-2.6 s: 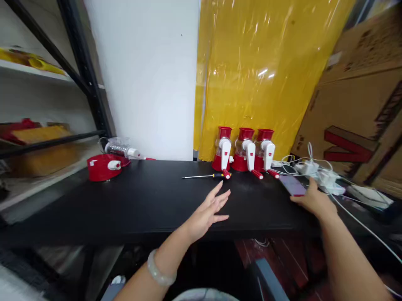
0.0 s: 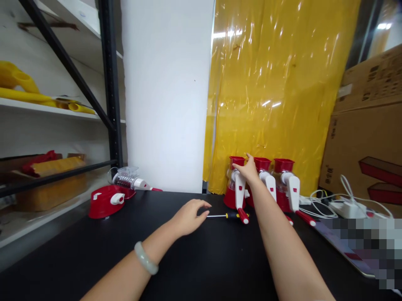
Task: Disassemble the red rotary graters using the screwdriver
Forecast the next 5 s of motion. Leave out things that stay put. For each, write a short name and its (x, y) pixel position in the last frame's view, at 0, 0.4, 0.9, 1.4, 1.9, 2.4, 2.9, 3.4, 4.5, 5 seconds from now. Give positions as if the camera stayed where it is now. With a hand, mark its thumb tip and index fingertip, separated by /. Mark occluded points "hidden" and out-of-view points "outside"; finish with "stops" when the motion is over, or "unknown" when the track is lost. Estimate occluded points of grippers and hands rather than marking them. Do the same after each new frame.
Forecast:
black and yellow screwdriver: (225, 216) (225, 216) (225, 216) (225, 216) (225, 216) (225, 216) (225, 216) (225, 215) (246, 210) (253, 213)
red grater base: (232, 199) (233, 198) (233, 200) (234, 192) (213, 196) (203, 201) (201, 204) (196, 202) (196, 203) (208, 214)
red food pusher: (237, 161) (237, 162) (237, 162) (234, 157) (217, 159) (211, 163) (208, 164) (195, 163) (196, 162) (214, 170)
white crank with red grip: (239, 192) (240, 192) (237, 194) (225, 188) (201, 192) (194, 190) (190, 190) (180, 185) (180, 184) (192, 190)
perforated metal grater drum: hidden hidden hidden hidden (211, 176) (205, 180) (204, 179) (199, 175) (199, 175) (214, 185)
clear plastic grater housing: (231, 177) (232, 177) (232, 179) (234, 177) (213, 178) (206, 182) (205, 181) (196, 177) (196, 177) (212, 186)
left hand: (208, 212)/(211, 207) (208, 213)/(211, 209) (209, 213)/(212, 210) (206, 207)/(207, 199) (206, 205)/(196, 181) (202, 195)/(193, 177) (195, 194)/(192, 181) (187, 189)/(183, 178) (186, 186)/(180, 176) (198, 193)/(193, 181)
right hand: (232, 165)/(245, 153) (235, 164)/(243, 158) (231, 166)/(237, 162) (226, 163)/(239, 155) (206, 163)/(224, 154) (200, 167)/(219, 160) (201, 168)/(213, 162) (225, 206)/(227, 205) (244, 213)/(248, 213) (249, 213)/(253, 213)

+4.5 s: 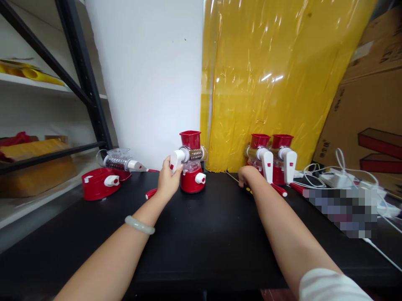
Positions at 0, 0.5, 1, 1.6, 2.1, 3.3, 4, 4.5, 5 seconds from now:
black and yellow screwdriver: (242, 185) (249, 187) (261, 191) stops
red grater base: (192, 181) (205, 191) (208, 194) (212, 195) (209, 204) stops
red food pusher: (190, 140) (210, 147) (211, 148) (217, 151) (214, 153) (235, 129) (237, 177) stops
white crank with red grip: (174, 163) (187, 169) (188, 169) (192, 169) (189, 171) stops
perforated metal grater drum: (195, 154) (210, 163) (212, 166) (216, 170) (216, 173) stops
clear plastic grater housing: (192, 156) (209, 164) (211, 167) (215, 168) (213, 172) (214, 167) stops
left hand: (181, 166)/(174, 156) (194, 172)/(189, 160) (195, 173)/(191, 161) (198, 173)/(195, 163) (193, 172)/(190, 160) stops
right hand: (240, 188)/(243, 188) (244, 188)/(248, 188) (236, 158)/(239, 156) (212, 148)/(213, 139) (208, 149)/(213, 136) (233, 122)/(243, 115) (229, 167)/(230, 164) unknown

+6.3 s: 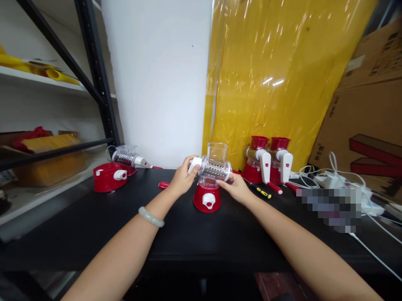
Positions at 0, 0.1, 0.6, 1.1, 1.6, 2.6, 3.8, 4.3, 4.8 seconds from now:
white crank with red grip: (192, 166) (193, 166) (192, 165) (192, 166) (191, 165) (184, 178) (180, 178) (179, 182) (178, 186)
perforated metal grater drum: (215, 171) (217, 171) (218, 169) (219, 169) (220, 170) (222, 172) (244, 169) (246, 169) (241, 182)
left hand: (198, 166)/(197, 159) (199, 166)/(198, 159) (199, 166)/(199, 156) (198, 165)/(197, 157) (196, 163)/(196, 157) (181, 153)/(198, 156) (185, 156)/(188, 166) (196, 179)/(189, 184) (193, 183)/(185, 190)
right hand: (216, 184)/(213, 179) (217, 182)/(213, 178) (218, 181)/(214, 178) (218, 182)/(214, 178) (218, 182)/(215, 178) (233, 170)/(223, 182) (255, 159)/(252, 170) (257, 158)/(254, 170) (240, 167)/(243, 174)

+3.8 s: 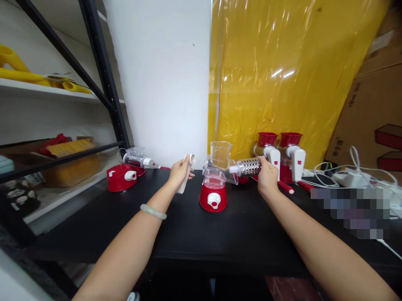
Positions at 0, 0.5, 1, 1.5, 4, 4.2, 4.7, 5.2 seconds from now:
red grater base: (214, 198) (214, 198) (214, 198) (214, 198) (204, 192) (203, 191) (209, 193) (213, 193)
white crank with red grip: (185, 176) (185, 181) (184, 185) (182, 184) (173, 189) stops
perforated metal grater drum: (249, 167) (252, 167) (247, 180) (248, 193) (231, 167) (233, 169) (236, 169) (236, 169)
clear plastic grater housing: (219, 165) (219, 165) (219, 165) (219, 165) (205, 158) (204, 158) (208, 160) (212, 161)
left hand: (189, 155)/(193, 165) (201, 178)/(195, 183) (199, 182)/(191, 189) (198, 177)/(195, 175) (210, 176)/(196, 167) (210, 176)/(196, 167) (216, 184)/(203, 167) (211, 186)/(213, 171)
right hand: (262, 156)/(259, 168) (264, 155)/(261, 168) (246, 164)/(249, 172) (238, 177)/(241, 176) (229, 168)/(232, 164) (227, 162)/(231, 158) (204, 134)/(210, 131) (211, 143)/(215, 133)

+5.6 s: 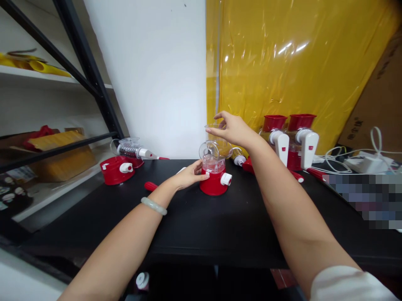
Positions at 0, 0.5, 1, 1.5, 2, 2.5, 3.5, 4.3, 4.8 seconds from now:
red grater base: (214, 182) (215, 183) (215, 183) (215, 178) (206, 148) (170, 160) (171, 160) (168, 158) (168, 158)
clear plastic grater housing: (213, 150) (214, 149) (216, 149) (248, 130) (256, 130) (231, 148) (227, 160) (220, 165) (219, 165)
left hand: (212, 176)/(212, 159) (211, 177)/(214, 164) (211, 176)/(215, 164) (221, 178)/(203, 156) (207, 148)/(197, 133) (170, 160)/(172, 149) (178, 154)/(174, 145) (188, 153)/(186, 147) (187, 179)/(182, 177)
right hand: (207, 131)/(214, 120) (209, 133)/(212, 117) (215, 125)/(217, 109) (243, 101)/(258, 77) (255, 95)/(268, 74) (225, 129)/(230, 112) (223, 145)/(219, 128) (219, 154)/(215, 142) (219, 149)/(216, 133)

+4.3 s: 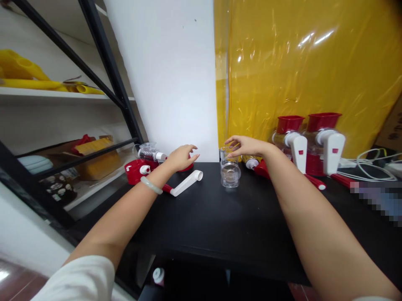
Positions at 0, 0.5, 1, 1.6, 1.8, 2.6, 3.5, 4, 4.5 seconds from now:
red food pusher: (262, 169) (262, 169) (262, 169) (262, 169) (260, 168) (250, 147) (228, 160) (230, 163) (225, 164)
white crank with red grip: (186, 183) (183, 185) (189, 173) (189, 168) (186, 168) (185, 169) (186, 165) stops
left hand: (199, 156)/(196, 151) (197, 181)/(193, 179) (199, 169)/(199, 165) stops
right hand: (228, 158)/(225, 145) (227, 153)/(225, 137) (219, 143)/(216, 130) (256, 146)/(257, 141) (260, 170)/(261, 159) (254, 156)/(249, 141) (225, 156)/(224, 152) (225, 156)/(225, 152) (238, 149)/(237, 144)

